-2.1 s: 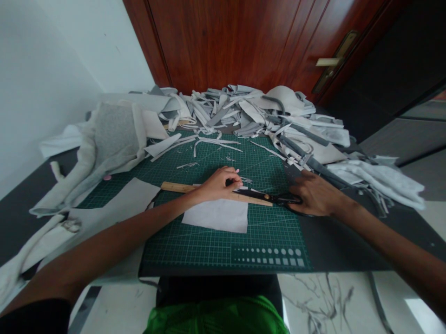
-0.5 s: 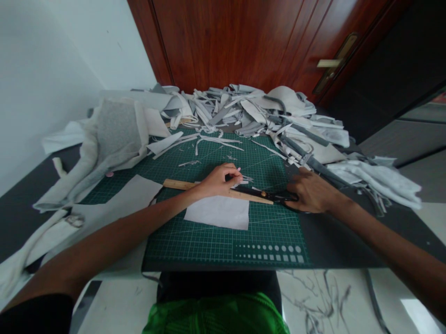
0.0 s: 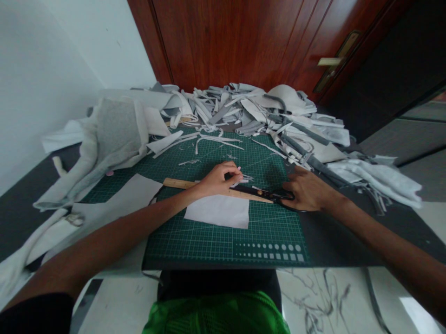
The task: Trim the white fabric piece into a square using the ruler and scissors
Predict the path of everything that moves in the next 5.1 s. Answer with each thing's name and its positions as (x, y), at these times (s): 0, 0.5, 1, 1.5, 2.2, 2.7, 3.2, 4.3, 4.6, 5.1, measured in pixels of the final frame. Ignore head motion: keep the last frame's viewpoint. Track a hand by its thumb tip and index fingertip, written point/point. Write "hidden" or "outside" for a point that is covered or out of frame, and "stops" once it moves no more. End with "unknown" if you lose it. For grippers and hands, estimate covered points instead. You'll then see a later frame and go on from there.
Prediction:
left hand: (243, 177)/(239, 184) (243, 177)/(238, 183) (243, 177)/(238, 183) (243, 176)/(238, 182) (242, 174)/(238, 181) (243, 174)/(239, 180) (241, 172)/(238, 179) (239, 170)/(234, 178) stops

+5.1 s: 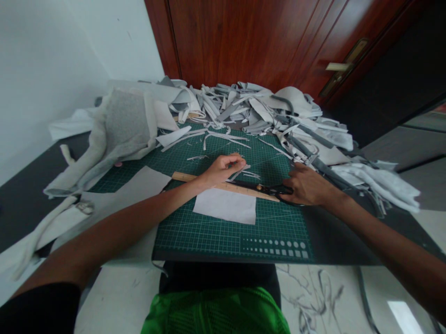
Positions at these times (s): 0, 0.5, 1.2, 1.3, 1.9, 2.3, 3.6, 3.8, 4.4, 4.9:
black scissors: (261, 188) (262, 189) (258, 188) (258, 188) (257, 187) (258, 188) (247, 188) (245, 187) stops
thin white fabric strip: (238, 173) (236, 172) (235, 173) (235, 172) (232, 172) (231, 172) (235, 174) (235, 173) (228, 169) (227, 168)
left hand: (249, 164)/(242, 173) (247, 161)/(240, 170) (246, 161)/(241, 170) (245, 161)/(240, 170) (243, 158)/(236, 168) (241, 157)/(236, 166) (251, 165)/(247, 171) (252, 166)/(247, 172) (246, 158)/(241, 164) (245, 157)/(241, 163)
right hand: (279, 193)/(291, 191) (278, 194)/(291, 193) (275, 194)/(287, 192) (275, 194)/(287, 191) (274, 193)/(287, 190) (274, 193)/(288, 191) (263, 194)/(276, 193) (261, 194)/(274, 194) stops

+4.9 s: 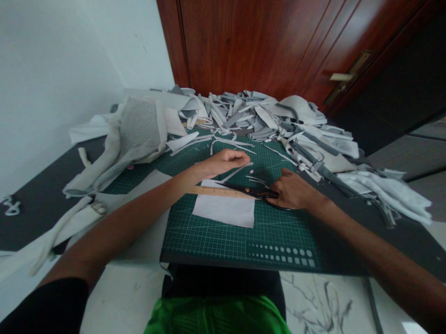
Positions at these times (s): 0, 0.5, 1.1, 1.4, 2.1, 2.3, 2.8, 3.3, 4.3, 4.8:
black scissors: (249, 191) (250, 190) (245, 190) (243, 189) (239, 186) (237, 184) stops
thin white fabric strip: (234, 173) (233, 169) (233, 170) (232, 171) (231, 170) (231, 169) (231, 166) stops
left hand: (253, 162)/(248, 168) (252, 156)/(248, 162) (253, 157)/(252, 161) (253, 159)/(251, 165) (253, 160)/(246, 167) (252, 160)/(250, 163) (251, 156)/(250, 158) (251, 155)/(248, 160) (250, 155)/(249, 158) (248, 154)/(243, 159)
right hand: (266, 197)/(278, 199) (265, 196)/(280, 195) (261, 198)/(275, 197) (258, 197)/(271, 197) (252, 194)/(266, 194) (251, 193)/(265, 193) (249, 192)/(263, 191) stops

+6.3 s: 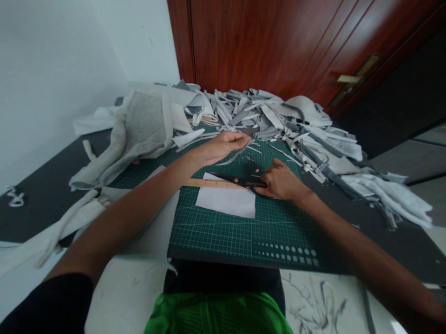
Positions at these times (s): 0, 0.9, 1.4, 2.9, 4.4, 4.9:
black scissors: (239, 181) (249, 163) (251, 156) stops
wooden ruler: (220, 185) (220, 185) (220, 185) (240, 181) (242, 181) (244, 179)
thin white fabric strip: (233, 158) (295, 184) stops
left hand: (255, 140)/(249, 148) (236, 135)/(229, 146) (234, 152)/(233, 154) (251, 182)/(248, 183) (254, 183)/(247, 185) (256, 184)/(253, 184)
right hand: (253, 188)/(266, 185) (261, 167)/(268, 166) (260, 160)/(261, 156) (260, 160)/(261, 155) unknown

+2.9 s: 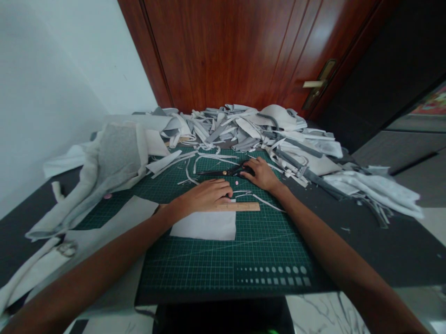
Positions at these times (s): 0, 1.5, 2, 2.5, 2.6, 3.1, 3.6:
wooden ruler: (209, 207) (211, 210) (212, 208) (210, 209) (210, 209) (216, 180) (221, 180)
left hand: (231, 200)/(229, 201) (234, 201)/(228, 204) (235, 202)/(234, 202) (232, 202)/(230, 206) (231, 202)/(228, 204) (222, 186)/(217, 188) (221, 201)/(220, 200)

